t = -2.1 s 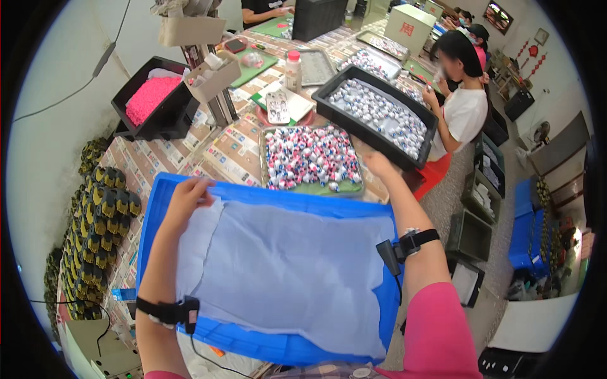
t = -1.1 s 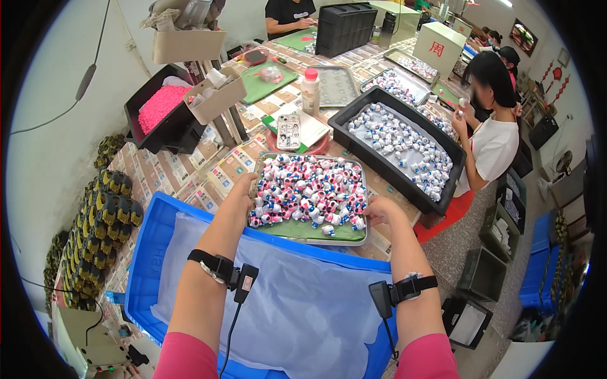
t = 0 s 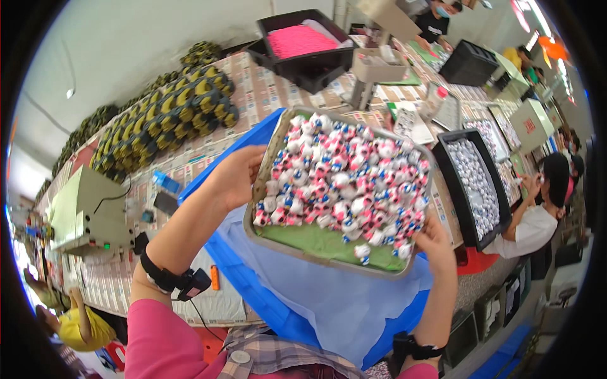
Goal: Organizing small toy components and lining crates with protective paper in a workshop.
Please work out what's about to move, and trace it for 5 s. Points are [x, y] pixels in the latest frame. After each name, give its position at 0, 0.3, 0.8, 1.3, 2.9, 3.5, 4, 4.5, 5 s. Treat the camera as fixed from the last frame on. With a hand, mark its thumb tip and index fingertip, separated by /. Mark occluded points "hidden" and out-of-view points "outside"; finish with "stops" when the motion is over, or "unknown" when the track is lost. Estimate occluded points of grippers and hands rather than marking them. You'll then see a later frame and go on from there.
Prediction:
metal tray of toy parts with green liner: [340, 191] [291, 245] [333, 260] [325, 264] stops
small white, pink and blue toy part: hidden hidden hidden hidden [281, 161] [286, 149] [286, 152] stops
left hand: [263, 149]/[279, 157] [237, 208]/[247, 211] [299, 216]/[304, 224] [306, 215]/[305, 210] [282, 167]/[280, 158] [287, 161]/[288, 153] [285, 162]/[287, 149] [318, 217]/[320, 213] [325, 218]/[320, 213]
right hand: [414, 234]/[413, 219] [359, 282]/[362, 274] [369, 303]/[373, 297] [376, 264]/[376, 259] [291, 157]/[294, 151] [296, 152]/[295, 146] [300, 160]/[298, 157] [333, 214]/[332, 207] [337, 207]/[337, 201]

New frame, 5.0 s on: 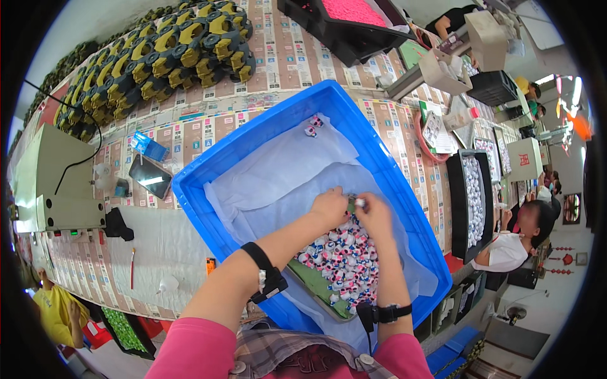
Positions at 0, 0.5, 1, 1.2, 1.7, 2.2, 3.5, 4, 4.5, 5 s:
small white, pink and blue toy part: [359, 202] [313, 140] [306, 135] [307, 133] stops
small white, pink and blue toy part: hidden hidden hidden hidden hidden hidden [318, 190] [275, 153] [274, 152] [274, 148]
small white, pink and blue toy part: hidden hidden hidden hidden hidden hidden hidden [299, 141] [289, 145] [286, 143]
left hand: [347, 214]/[341, 206] [302, 140]/[294, 143] [301, 141]/[290, 141] [300, 141]/[293, 141] [298, 144]/[296, 146] [299, 141]/[294, 149] [317, 196]/[312, 185] [277, 155]/[276, 149] [276, 151]/[269, 149] [341, 213]/[341, 208]
right hand: [363, 204]/[364, 198] [314, 146]/[316, 139] [308, 139]/[313, 139] [309, 137]/[312, 140] [308, 143]/[312, 140] [307, 142]/[310, 141] [343, 225]/[347, 214] [296, 146]/[297, 134] [298, 149]/[298, 146] [361, 214]/[361, 206]

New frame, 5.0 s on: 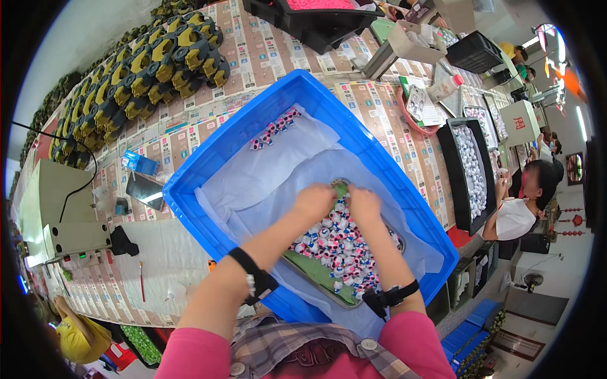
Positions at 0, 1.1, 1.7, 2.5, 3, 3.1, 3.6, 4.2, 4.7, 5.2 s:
small white, pink and blue toy part: hidden hidden hidden hidden [279, 185] [243, 179] [212, 182] [226, 174] stops
small white, pink and blue toy part: hidden hidden hidden hidden [330, 187] [300, 177] [225, 169] [232, 169] stops
left hand: [331, 199]/[331, 195] [247, 160]/[246, 161] [244, 163]/[240, 163] [320, 219]/[320, 213] [286, 183]/[282, 181] [256, 171]/[255, 174] [227, 172]/[222, 174] [245, 173]/[244, 175] [314, 222]/[314, 214] [230, 189]/[233, 182]
right hand: [352, 198]/[352, 190] [253, 158]/[253, 148] [267, 149]/[268, 144] [330, 213]/[333, 209] [325, 193]/[323, 182] [300, 182]/[299, 170] [236, 170]/[235, 161] [330, 180]/[329, 175] [327, 221]/[327, 211] [303, 204]/[306, 194]

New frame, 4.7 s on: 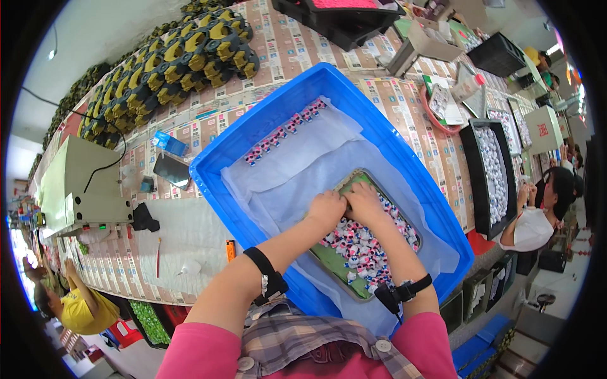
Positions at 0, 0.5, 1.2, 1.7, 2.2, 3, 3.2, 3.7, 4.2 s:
small white, pink and blue toy part: hidden [330, 182] [252, 157] [248, 160] [237, 166] [237, 168] [237, 168] hidden hidden
left hand: [336, 211]/[337, 203] [257, 171]/[261, 166] [241, 167]/[243, 169] [233, 167]/[233, 166] [238, 205]/[228, 198] [242, 201]/[234, 189] [243, 202]/[235, 193] [207, 145]/[212, 141] [225, 158]/[232, 154]
right hand: [348, 212]/[349, 201] [327, 190]/[330, 180] [254, 169]/[253, 161] [251, 170]/[250, 167] [239, 172]/[242, 166] [357, 195]/[359, 191] [356, 207]/[357, 197] [240, 181]/[241, 172] [257, 177]/[254, 174]

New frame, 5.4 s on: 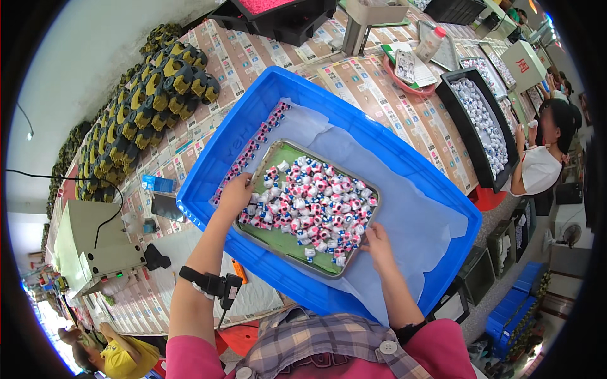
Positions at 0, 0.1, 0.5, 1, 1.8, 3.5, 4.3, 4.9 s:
small white, pink and blue toy part: hidden hidden hidden [313, 157] [302, 121] stops
small white, pink and blue toy part: hidden hidden hidden hidden [323, 143] [309, 128] [292, 115] [292, 112]
left hand: [252, 188]/[251, 177] [252, 187]/[250, 176] [286, 166]/[287, 159] [308, 157]/[309, 154] [299, 118]/[298, 118] [312, 125]/[314, 128] [299, 123]/[295, 120] [301, 169]/[298, 161]
right hand: [367, 228]/[364, 225] [364, 226]/[362, 224] [366, 190]/[366, 184] [327, 175]/[326, 166] [327, 148]/[325, 141] [311, 133]/[312, 125] [316, 129]/[315, 126] [313, 169]/[309, 163]

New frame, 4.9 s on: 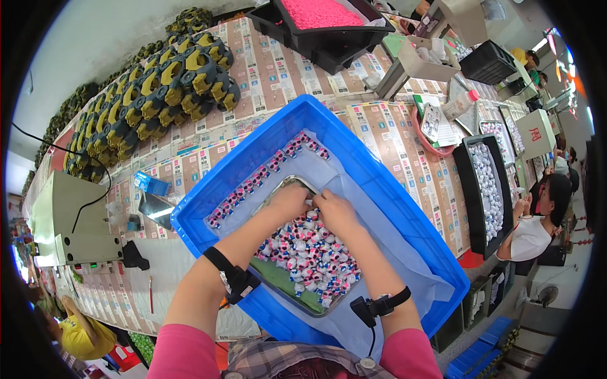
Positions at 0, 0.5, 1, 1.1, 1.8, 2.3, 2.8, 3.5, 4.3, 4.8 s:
small white, pink and blue toy part: hidden [306, 182] [330, 172] [330, 172] [331, 162] stops
small white, pink and blue toy part: hidden [345, 193] [351, 197] [350, 194] [343, 169] stops
small white, pink and blue toy part: hidden hidden hidden hidden hidden hidden [317, 189] [344, 205] [319, 167] [324, 172]
small white, pink and blue toy part: hidden hidden hidden hidden hidden hidden [330, 208] [346, 210] [362, 212] [366, 212]
left hand: [308, 206]/[306, 197] [308, 190]/[307, 177] [328, 178]/[325, 168] [329, 178]/[322, 168] [324, 162]/[314, 164] [309, 208]/[307, 199] [316, 190]/[317, 193] [339, 204]/[345, 205] [319, 168]/[318, 169] [326, 176]/[323, 168]
right hand: [322, 210]/[319, 204] [344, 197]/[347, 191] [351, 202]/[354, 199] [350, 200]/[353, 197] [340, 183]/[340, 177] [327, 216]/[324, 217] [334, 215]/[333, 206] [348, 209]/[344, 204] [361, 214]/[362, 207] [364, 215]/[368, 208]

